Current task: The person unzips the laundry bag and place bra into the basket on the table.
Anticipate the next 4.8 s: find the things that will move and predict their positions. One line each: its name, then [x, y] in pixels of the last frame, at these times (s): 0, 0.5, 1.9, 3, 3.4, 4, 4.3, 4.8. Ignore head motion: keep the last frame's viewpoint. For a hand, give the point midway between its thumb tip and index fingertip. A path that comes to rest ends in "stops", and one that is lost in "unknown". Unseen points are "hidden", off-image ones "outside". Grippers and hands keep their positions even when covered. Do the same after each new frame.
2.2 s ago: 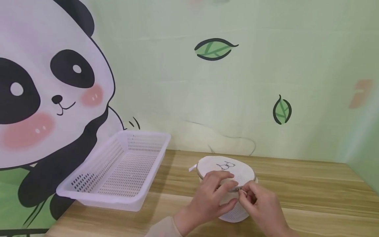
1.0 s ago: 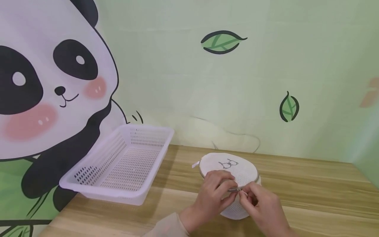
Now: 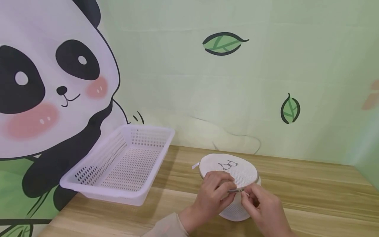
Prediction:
right hand: [238, 190] [240, 189] [242, 187] [243, 186] [243, 186] [245, 185] stops

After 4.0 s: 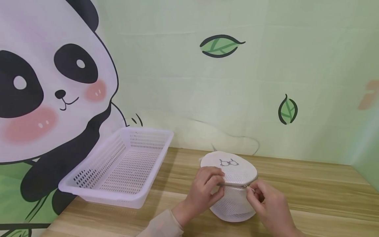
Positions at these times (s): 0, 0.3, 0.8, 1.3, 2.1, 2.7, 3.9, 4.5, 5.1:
left hand: [217, 177] [216, 176] [213, 173] [211, 172] [208, 169] [207, 168] [219, 172] [231, 178] [233, 180]

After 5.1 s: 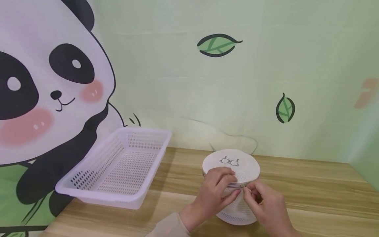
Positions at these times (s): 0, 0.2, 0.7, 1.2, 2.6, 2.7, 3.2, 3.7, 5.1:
left hand: [231, 179] [230, 180] [230, 181] [230, 181] [226, 180] [225, 180] [224, 179] [222, 179] [219, 176]

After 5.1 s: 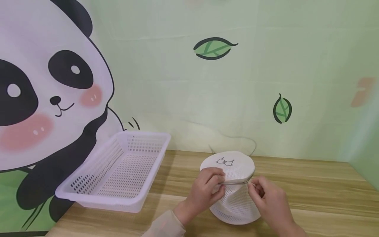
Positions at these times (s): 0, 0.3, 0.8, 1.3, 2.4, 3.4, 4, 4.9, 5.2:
left hand: [218, 177] [216, 176] [214, 173] [212, 172] [205, 166] [212, 169] [225, 177] [229, 182] [229, 182]
right hand: [244, 181] [244, 181] [244, 182] [244, 182] [246, 181] [246, 182] [243, 182] [236, 188] [235, 190]

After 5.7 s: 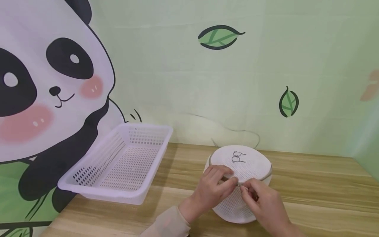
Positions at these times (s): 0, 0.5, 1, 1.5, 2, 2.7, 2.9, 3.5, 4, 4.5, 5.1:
left hand: [231, 176] [228, 175] [225, 173] [224, 172] [223, 172] [222, 172] [222, 171] [221, 171] stops
right hand: [237, 185] [239, 184] [241, 183] [244, 181] [245, 180] [246, 180] [246, 180] [246, 180] [246, 179] [248, 178] [249, 177]

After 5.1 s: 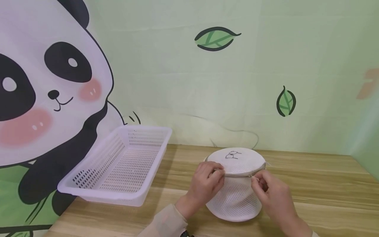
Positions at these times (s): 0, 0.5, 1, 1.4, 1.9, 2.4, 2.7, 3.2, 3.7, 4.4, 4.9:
left hand: [218, 169] [216, 168] [213, 166] [212, 165] [213, 165] [219, 166] [223, 169] [231, 172] [229, 173] stops
right hand: [248, 177] [248, 176] [249, 175] [249, 176] [249, 176] [247, 175] [246, 177] [243, 179] [239, 182] [238, 184] [239, 186]

